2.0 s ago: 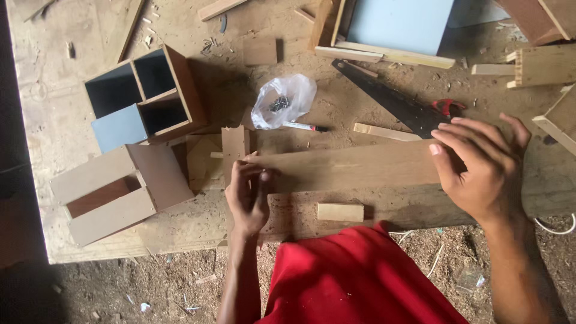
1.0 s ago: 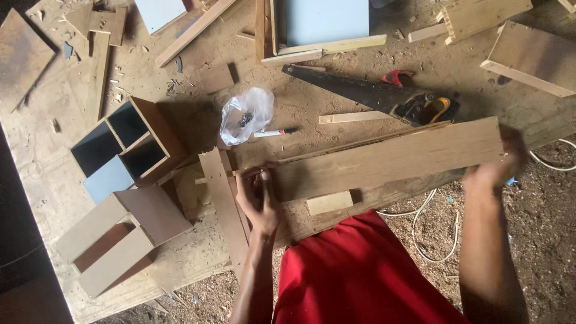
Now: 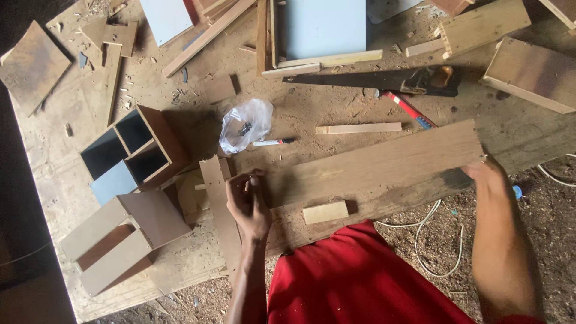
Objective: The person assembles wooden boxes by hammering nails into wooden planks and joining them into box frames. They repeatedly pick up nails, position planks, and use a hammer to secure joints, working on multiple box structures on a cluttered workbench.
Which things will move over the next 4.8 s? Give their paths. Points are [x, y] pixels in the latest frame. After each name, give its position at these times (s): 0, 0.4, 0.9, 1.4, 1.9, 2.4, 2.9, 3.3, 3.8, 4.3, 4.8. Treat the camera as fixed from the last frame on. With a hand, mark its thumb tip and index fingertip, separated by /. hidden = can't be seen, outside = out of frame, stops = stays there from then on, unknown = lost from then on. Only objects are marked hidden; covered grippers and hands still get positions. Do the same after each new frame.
wooden box frame with cross slats: [371, 165] [375, 158] [373, 164] [376, 163] [375, 159] [371, 148] [370, 148] [370, 146] [372, 144] [371, 146] [379, 142]
red claw hammer: [412, 112] [423, 66] [355, 123] [245, 165] [237, 164] [241, 176] [234, 206] [234, 207] [238, 206] [225, 218] [231, 210]
hand saw with black and yellow handle: [383, 80] [371, 76] stops
left hand: [252, 178]/[253, 174] [260, 180]/[259, 175] [265, 181]/[266, 173] [264, 183]/[267, 175] [267, 181]/[270, 171] [267, 178]/[269, 171] [271, 176]/[267, 167] [271, 178]/[269, 167] [273, 177]/[272, 167] [270, 179]/[268, 170] [279, 179]/[276, 166]
right hand: [464, 129]/[455, 126] [484, 109]/[477, 114] [423, 152]/[406, 139] [306, 186]/[305, 174] [307, 181]/[310, 172] [327, 179]/[338, 172] [346, 192]/[341, 170] [338, 195]/[337, 174] [342, 193]/[339, 172] [336, 199]/[334, 178] [345, 198]/[350, 189]

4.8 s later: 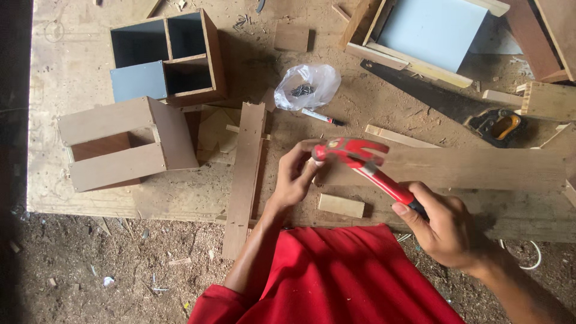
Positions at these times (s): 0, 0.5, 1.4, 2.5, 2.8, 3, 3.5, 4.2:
red claw hammer: [374, 175] [373, 176] [369, 150] [368, 151] [369, 156] [372, 179] [381, 192] [373, 196]
left hand: [323, 158]/[324, 145] [317, 152]/[334, 147] [320, 161]/[321, 153] [327, 177]/[325, 172] [323, 174]/[324, 170] [323, 178]/[325, 172] stops
right hand: [398, 206]/[401, 199] [389, 195]/[391, 178] [371, 167]/[375, 145] [370, 167]/[376, 151] [371, 175]/[381, 162] [378, 198]/[384, 190] [386, 213]/[386, 203] [383, 214]/[382, 202]

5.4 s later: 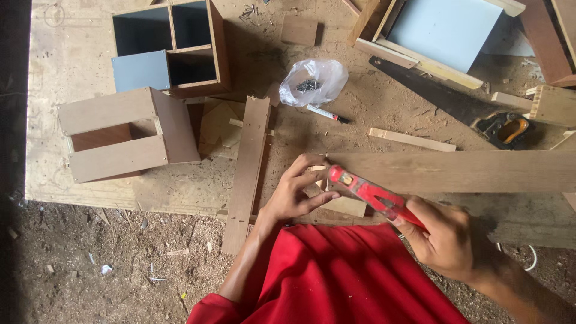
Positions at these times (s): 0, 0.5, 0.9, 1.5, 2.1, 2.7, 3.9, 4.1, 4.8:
red claw hammer: [385, 203] [378, 210] [374, 202] [376, 203] [374, 209] [380, 207] [373, 203] [379, 209] [378, 204]
left hand: [335, 199]/[329, 180] [334, 198]/[334, 175] [332, 197]/[338, 178] [337, 197]/[340, 170] [334, 196]/[341, 167] [345, 203]/[326, 145] [338, 199]/[331, 153] stops
right hand: [392, 220]/[396, 212] [388, 221]/[394, 214] [387, 220]/[391, 210] [389, 222]/[394, 212] [385, 227]/[388, 213] [388, 219]/[396, 210] [387, 218]/[388, 200] [394, 227]/[399, 210] [392, 228]/[394, 208]

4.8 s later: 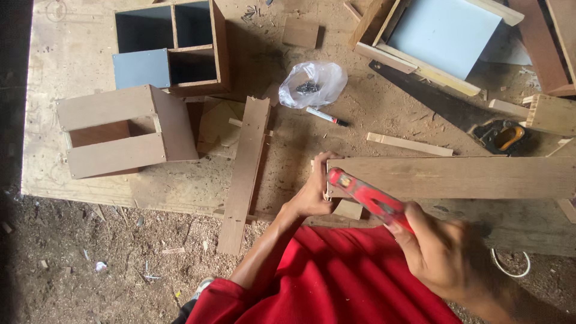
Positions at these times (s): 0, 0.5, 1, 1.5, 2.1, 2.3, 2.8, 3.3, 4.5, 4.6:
red claw hammer: [380, 206] [397, 230] [372, 207] [375, 205] [373, 214] [376, 211] [385, 241] [370, 211] [376, 208] [379, 206]
left hand: [339, 200]/[333, 156] [339, 198]/[334, 155] [342, 202]/[339, 156] [347, 201]/[338, 156] [340, 198]/[340, 155] [341, 198]/[340, 154] [345, 205]/[337, 155] [342, 199]/[342, 156] [348, 203]/[345, 158] [348, 203]/[346, 158]
right hand: [393, 230]/[395, 210] [390, 233]/[396, 204] [387, 220]/[387, 205] [388, 220]/[399, 213] [384, 229]/[387, 211] [388, 231]/[395, 204] [393, 237]/[390, 216] [378, 225]/[384, 214] [385, 225]/[390, 206] [389, 222]/[395, 204]

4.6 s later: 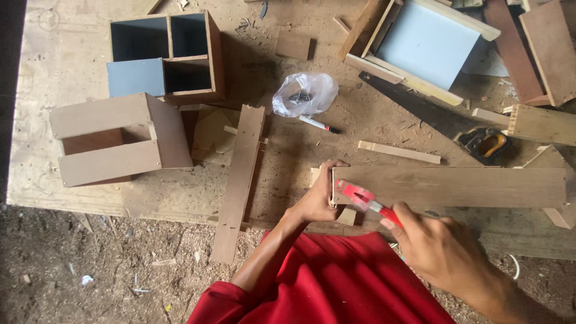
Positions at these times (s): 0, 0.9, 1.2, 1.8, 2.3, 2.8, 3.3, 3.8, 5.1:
wooden box frame with cross slats: [450, 186] [383, 166] [356, 155] [338, 156] [379, 171] [371, 180] [380, 170] [387, 190] [377, 152]
red claw hammer: [376, 207] [484, 169] [425, 151] [480, 159] [479, 155] [485, 162] [466, 212] [469, 173] [429, 208]
left hand: [346, 206]/[343, 163] [287, 184]/[280, 136] [344, 185]/[356, 101] [192, 181]/[175, 120] [310, 215]/[281, 166] [274, 201]/[270, 163] [259, 173]/[262, 150] [278, 176]/[285, 166] [310, 180]/[320, 159]
right hand: [386, 223]/[392, 205] [454, 177]/[470, 185] [374, 175]/[404, 157] [431, 168]/[448, 152] [442, 160]/[443, 144] [459, 169]/[443, 152] [469, 185]/[443, 195] [472, 180]/[467, 178] [410, 209]/[414, 214]

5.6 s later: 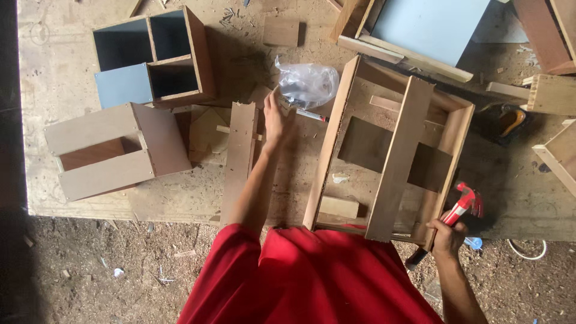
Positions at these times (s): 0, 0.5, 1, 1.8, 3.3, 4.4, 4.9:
wooden box frame with cross slats: [392, 155] [387, 155] [384, 153] [377, 149] [369, 138] [360, 134] [365, 135]
red claw hammer: [453, 214] [441, 212] [437, 208] [430, 206] [418, 199] [396, 201] [390, 208]
clear plastic bag of nails: [307, 85] [296, 78] [286, 75] [281, 76] stops
left hand: [294, 110]/[277, 85] [275, 81]/[273, 82] [268, 83]/[267, 81] [278, 103]/[275, 103] [337, 210]/[341, 207] [317, 192]/[327, 191] [331, 195]/[332, 190]
right hand: [433, 217]/[438, 219] [424, 214]/[427, 217] [420, 213]/[423, 213] [412, 210]/[417, 209] [403, 197]/[410, 196] [387, 201]/[389, 213] [377, 208]/[382, 222]

